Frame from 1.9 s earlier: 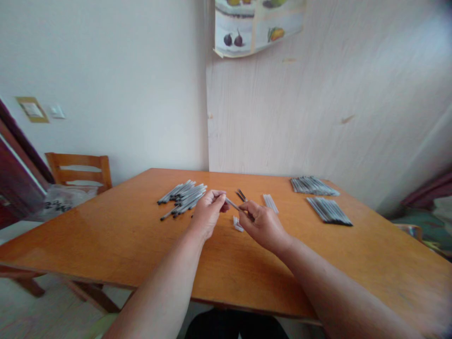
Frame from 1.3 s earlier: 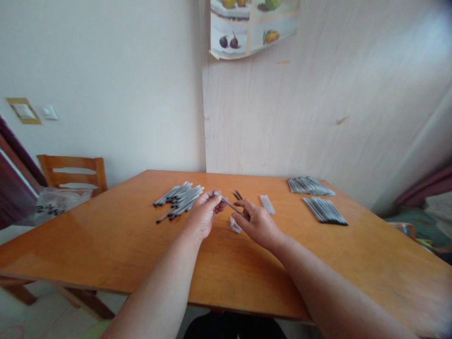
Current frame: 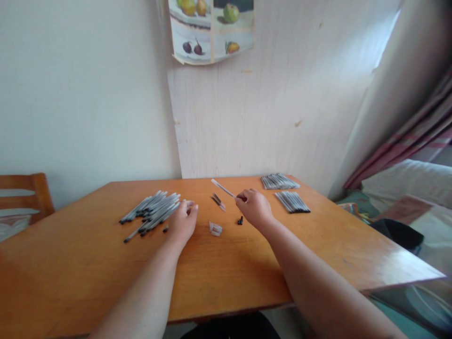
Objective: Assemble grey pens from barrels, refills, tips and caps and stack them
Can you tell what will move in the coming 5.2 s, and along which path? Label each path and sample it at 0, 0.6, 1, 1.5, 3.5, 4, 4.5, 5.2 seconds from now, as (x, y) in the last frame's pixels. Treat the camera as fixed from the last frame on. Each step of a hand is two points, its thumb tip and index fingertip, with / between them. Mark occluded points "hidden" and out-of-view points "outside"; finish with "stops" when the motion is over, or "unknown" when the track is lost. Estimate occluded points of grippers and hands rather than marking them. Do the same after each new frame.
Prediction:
grey capped pen: (227, 191) (293, 192) (300, 200) (299, 200) hidden hidden hidden hidden
left hand: (197, 207)/(195, 204) (198, 209)/(197, 208) (197, 209)/(195, 209) (196, 209)/(195, 210) (179, 206)/(179, 207) (183, 208)/(183, 208) (189, 208)/(189, 209) (190, 208)/(191, 211)
right hand: (238, 199)/(238, 203) (295, 195)/(295, 200) (304, 203)/(304, 206) (304, 206)/(305, 207) (289, 200)/(288, 203) (272, 207)/(271, 208) (256, 209)/(257, 210) (257, 208)/(260, 210)

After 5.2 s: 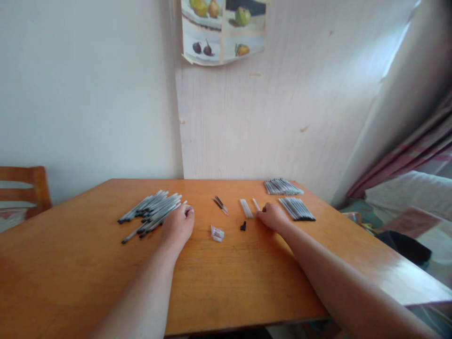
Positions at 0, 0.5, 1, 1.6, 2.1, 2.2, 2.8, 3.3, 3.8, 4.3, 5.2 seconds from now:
translucent pen barrel: (257, 206) (247, 197) (216, 213) (200, 204) (199, 203) (199, 203) (199, 204) (191, 209) (193, 211) (203, 218) (212, 212)
thin black ink refill: hidden hidden hidden (221, 203) (221, 204) (222, 204) (221, 199) (225, 215) (223, 221) (224, 210) hidden
left hand: (192, 210)/(193, 213) (204, 211)/(203, 201) (217, 218)/(219, 215) (199, 209)/(200, 211) (199, 209)/(199, 212) (199, 209)/(199, 212) (198, 211)/(200, 211) (188, 214)/(194, 209) (190, 215)/(197, 211) (205, 220)/(213, 213) (214, 218)/(215, 218)
right hand: (260, 213)/(263, 216) (257, 207)/(257, 208) (224, 211)/(225, 212) (228, 214)/(228, 213) (229, 215)/(231, 215) (229, 214)/(232, 214) (231, 211)/(232, 214) (241, 225)/(242, 227) (242, 229)/(243, 230) (242, 203)/(245, 209) (245, 213)/(244, 215)

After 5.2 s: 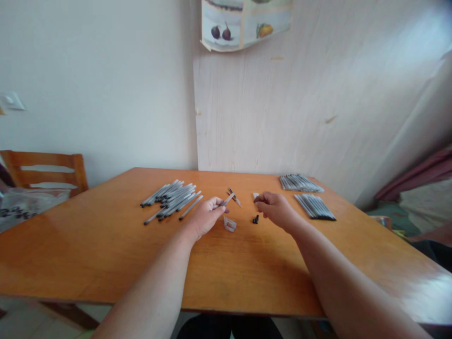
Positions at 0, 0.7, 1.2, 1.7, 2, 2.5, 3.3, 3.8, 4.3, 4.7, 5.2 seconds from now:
translucent pen barrel: (225, 202) (223, 201) (223, 202) (223, 202) (224, 201) (229, 206) (232, 211) stops
small black pen tip: (257, 217) (257, 217) (257, 218) (259, 215) (259, 212) (250, 202) (247, 205) stops
left hand: (226, 208)/(228, 208) (224, 207)/(227, 207) (224, 207)/(227, 208) (225, 207)/(227, 208) (225, 207)/(227, 208) (232, 212)/(233, 212) (234, 217)/(235, 218) (234, 219)/(236, 219) stops
right hand: (258, 206)/(257, 207) (255, 216)/(249, 216) (264, 218)/(256, 216) (264, 218)/(260, 219) (263, 215)/(261, 216) (253, 205)/(253, 202) (250, 207)/(250, 205) (250, 208)/(250, 206) (249, 208)/(249, 206) (249, 209)/(249, 208) (249, 208)/(250, 210)

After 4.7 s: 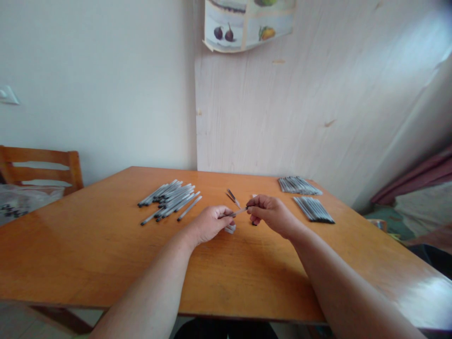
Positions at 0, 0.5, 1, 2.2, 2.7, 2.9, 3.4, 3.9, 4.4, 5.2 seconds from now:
translucent pen barrel: (232, 214) (233, 214) (234, 215) (249, 215) (246, 239) (245, 269) outside outside outside outside
small black pen tip: (246, 208) (247, 209) hidden (243, 188) (235, 218) (232, 241) outside (212, 319) outside outside
left hand: (234, 221)/(236, 222) (234, 220)/(235, 223) (234, 220)/(236, 223) (236, 196)/(240, 202) (246, 234)/(250, 227) (228, 248)/(248, 249) outside outside unknown
right hand: (249, 211)/(249, 209) (249, 210)/(249, 212) (247, 209)/(252, 215) (244, 203)/(244, 208) (245, 247)/(232, 236) (242, 276)/(234, 281) outside outside outside outside

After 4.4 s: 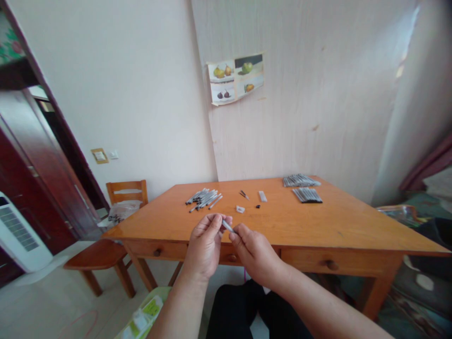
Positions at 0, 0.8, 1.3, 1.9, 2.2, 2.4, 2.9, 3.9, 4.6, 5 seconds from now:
translucent pen barrel: (232, 232) (234, 234) (237, 235) (241, 237) (241, 235) (242, 235) (242, 243) (246, 247) (246, 249) hidden
small black pen tip: (222, 219) (223, 220) (224, 221) (229, 223) (232, 219) (233, 219) (244, 225) (252, 230) (252, 236) (253, 238)
left hand: (222, 218)/(223, 219) (223, 218)/(226, 219) (220, 215)/(229, 222) (229, 218)/(238, 225) (234, 223)/(245, 223) (235, 223)/(242, 224) (245, 231)/(251, 235) (253, 237)/(256, 246) (252, 240)/(255, 253) (254, 242)/(257, 252)
right hand: (232, 237)/(237, 246) (235, 234)/(235, 248) (235, 240)/(233, 241) (240, 240)/(238, 248) (242, 233)/(242, 251) (242, 235)/(241, 250) (257, 219)/(252, 227) (257, 223)/(259, 236) (256, 234)/(254, 238) (255, 234)/(261, 242)

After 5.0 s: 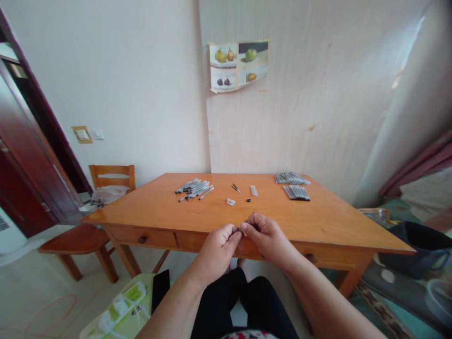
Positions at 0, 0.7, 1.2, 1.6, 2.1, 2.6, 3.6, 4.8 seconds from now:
translucent pen barrel: hidden hidden (229, 253) (229, 253) (231, 252) (226, 235) (221, 211) (220, 187)
small black pen tip: (240, 230) (242, 227) (243, 226) (245, 224) (244, 229) (250, 215) (258, 197) hidden
left hand: (241, 233)/(243, 243) (248, 237)/(248, 246) (240, 230)/(246, 240) (241, 230)/(246, 242) (245, 231)/(245, 244) (246, 232)/(247, 240) (225, 195)/(228, 200) (223, 175)/(224, 179)
right hand: (243, 225)/(248, 234) (243, 228)/(253, 241) (250, 221)/(243, 226) (250, 220)/(250, 232) (246, 224)/(249, 233) (245, 223)/(251, 233) (259, 196)/(259, 198) (249, 198)/(249, 200)

